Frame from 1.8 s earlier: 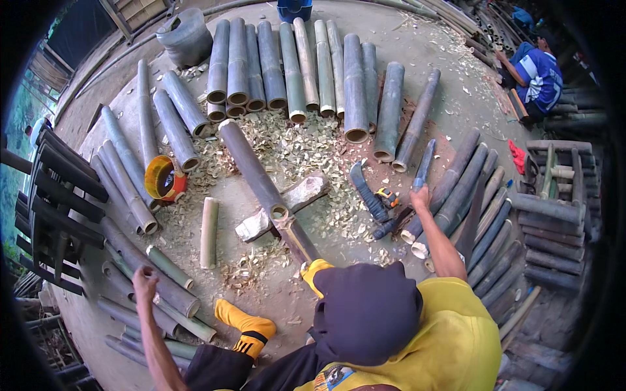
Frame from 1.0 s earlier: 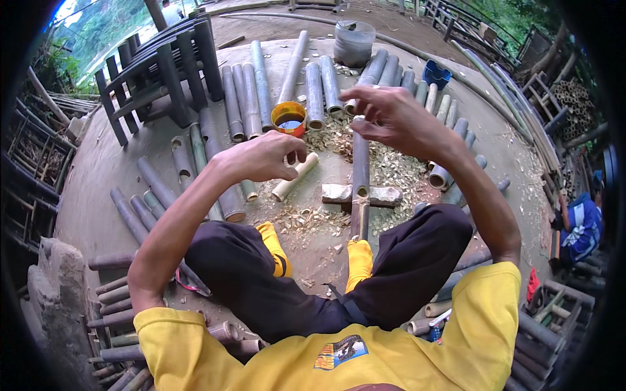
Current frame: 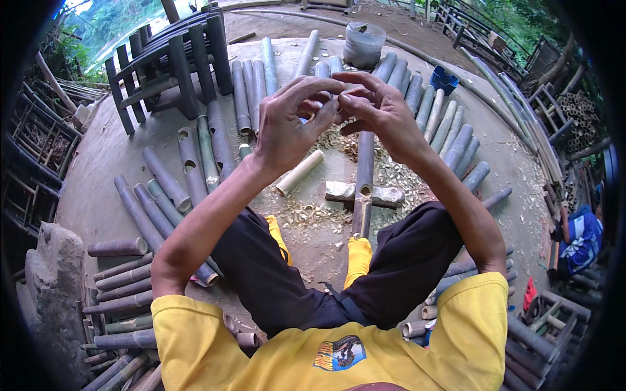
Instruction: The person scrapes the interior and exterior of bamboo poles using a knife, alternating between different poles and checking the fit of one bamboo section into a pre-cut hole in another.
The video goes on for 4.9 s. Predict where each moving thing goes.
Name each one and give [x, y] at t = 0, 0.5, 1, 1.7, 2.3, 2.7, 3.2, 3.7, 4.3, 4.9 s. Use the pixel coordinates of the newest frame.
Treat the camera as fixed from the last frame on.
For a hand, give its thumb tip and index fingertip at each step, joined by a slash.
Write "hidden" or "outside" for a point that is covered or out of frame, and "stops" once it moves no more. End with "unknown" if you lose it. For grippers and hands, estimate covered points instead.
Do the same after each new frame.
left hand: [336, 107]/[342, 90] [326, 102]/[338, 89] [324, 109]/[335, 103] [336, 132]/[334, 121] [328, 112]/[333, 104] [307, 97]/[312, 97] [327, 116]/[328, 113] [335, 116]/[339, 126] [342, 142]/[338, 135] [288, 157]/[281, 160]
right hand: [342, 97]/[335, 80] [337, 95]/[309, 116] [337, 110]/[316, 109] [343, 113]/[326, 125] [339, 108]/[318, 121] [349, 91]/[327, 89] [336, 116]/[327, 100] [341, 117]/[333, 102] [381, 77]/[375, 66] [412, 199]/[414, 192]

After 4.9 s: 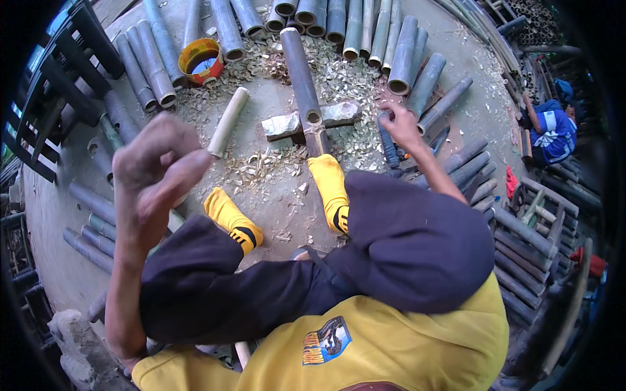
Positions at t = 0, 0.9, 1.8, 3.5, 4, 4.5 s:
knife with black wrapped handle: [386, 140] [379, 101] [246, 57] [357, 128] [347, 157] [358, 117]
left hand: [200, 158]/[193, 165] [331, 148]/[324, 136] [330, 151]/[327, 141] [334, 120]/[345, 119] [341, 139]/[347, 145] [329, 121]/[339, 118]
right hand: [382, 117]/[383, 108] [374, 111]/[378, 97] [260, 67]/[248, 46] [352, 122]/[339, 117] [352, 153]/[342, 142] [341, 119]/[332, 115]

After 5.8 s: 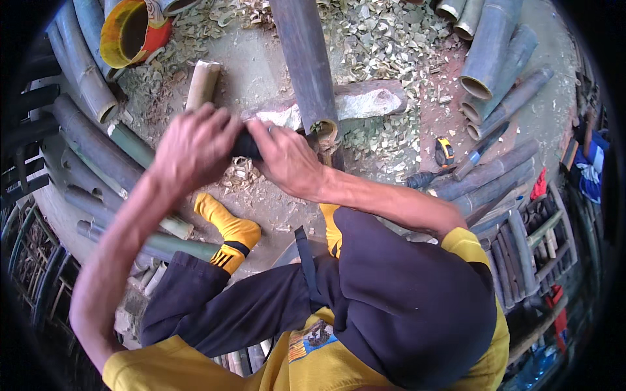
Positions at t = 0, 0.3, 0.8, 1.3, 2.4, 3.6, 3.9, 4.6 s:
knife with black wrapped handle: [250, 145] [256, 168] [249, 155] [265, 180] [246, 145] [298, 204] [255, 177] [252, 139]
left hand: [223, 150]/[228, 130] [246, 178]/[245, 162] [220, 159]/[227, 144] [253, 191]/[255, 175] [225, 150]/[230, 136] [309, 212]/[300, 203] [244, 192]/[240, 178] [219, 146]/[222, 129]
right hand: [259, 149]/[253, 126] [279, 166]/[258, 152] [269, 168]/[252, 143] [285, 182]/[267, 165] [269, 148]/[250, 127] [302, 195]/[309, 192] [275, 173]/[260, 163] [276, 141]/[260, 122]

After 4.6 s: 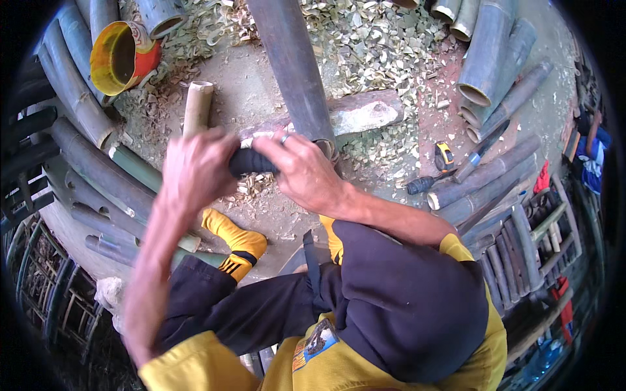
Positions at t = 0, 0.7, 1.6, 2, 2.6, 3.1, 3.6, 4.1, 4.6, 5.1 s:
knife with black wrapped handle: [254, 160] [261, 183] [257, 164] [271, 195] [255, 169] [312, 219] [258, 164] [288, 133] [391, 172] [377, 165]
left hand: [223, 167]/[225, 152] [244, 195]/[245, 180] [223, 171]/[230, 157] [268, 207]/[263, 191] [237, 180]/[240, 167] [321, 229]/[313, 218] [230, 172]/[228, 159] [254, 138]/[250, 134] [365, 205]/[372, 162] [364, 157]/[375, 154]
right hand: [277, 162]/[260, 145] [287, 187]/[267, 171] [279, 168]/[260, 152] [289, 185]/[275, 180] [279, 174]/[267, 159] [318, 210]/[322, 207] [281, 168]/[261, 151] [301, 150]/[292, 134] [396, 184]/[385, 143] [407, 165]/[364, 156]

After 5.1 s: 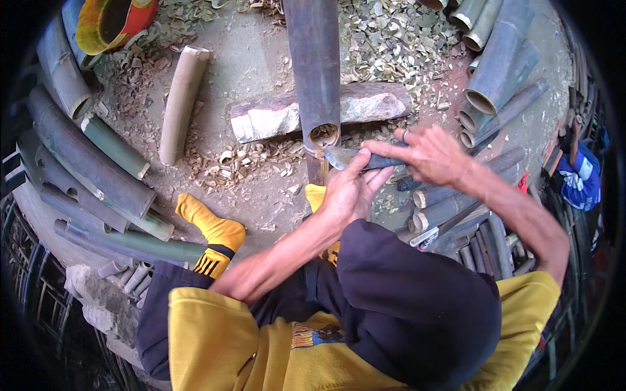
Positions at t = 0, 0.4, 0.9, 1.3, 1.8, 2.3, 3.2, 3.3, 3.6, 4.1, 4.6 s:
knife with black wrapped handle: [377, 158] [367, 166] [377, 150] [348, 179] [368, 95] [375, 147] [359, 168] [345, 179] [349, 155] [242, 126] [243, 164]
left hand: [366, 148]/[375, 147] [355, 144]/[367, 147] [358, 133]/[373, 135] [350, 157]/[356, 169] [331, 120]/[342, 105] [367, 136]/[377, 141] [349, 152]/[358, 161] [339, 156]/[344, 169] [358, 216]/[338, 166] [200, 115]/[215, 99] [208, 174]/[222, 147]
right hand: [407, 161]/[365, 147] [381, 178]/[357, 150] [401, 161]/[363, 149] [350, 198]/[349, 162] [364, 101]/[352, 94] [393, 158]/[389, 143] [366, 179]/[359, 173] [346, 191]/[339, 175] [336, 197]/[338, 161] [258, 146]/[254, 117] [268, 170]/[255, 152]

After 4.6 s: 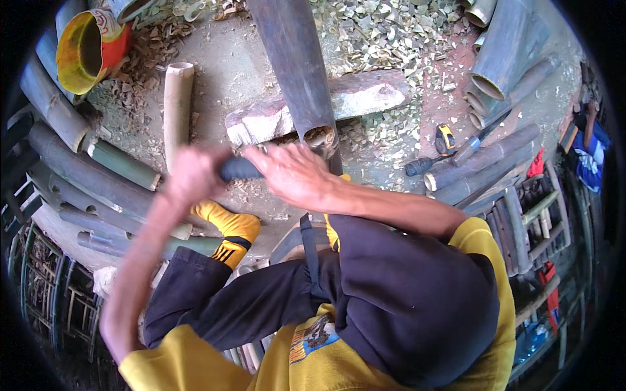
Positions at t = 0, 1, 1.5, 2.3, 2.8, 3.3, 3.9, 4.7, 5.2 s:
knife with black wrapped handle: [246, 168] [247, 174] [248, 171] [258, 180] [276, 196] [336, 165] [378, 141] [426, 142] [441, 130]
short pale green bamboo section: [177, 115] [177, 115] [177, 115] [177, 115] [177, 115] [177, 115] [177, 115] [177, 115] [230, 133]
left hand: [216, 180]/[225, 154] [226, 180]/[228, 169] [225, 181]/[226, 167] [241, 192]/[240, 181] [273, 213]/[266, 199] [349, 191]/[331, 170] [353, 125]/[374, 118] [229, 141]/[203, 122] [248, 167]/[243, 127]
right hand: [270, 173]/[256, 157] [277, 178]/[258, 160] [281, 180]/[260, 167] [286, 178]/[265, 167] [301, 187]/[284, 182] [360, 211]/[357, 169] [395, 125]/[358, 119] [408, 134]/[434, 116] [371, 142]/[380, 113]

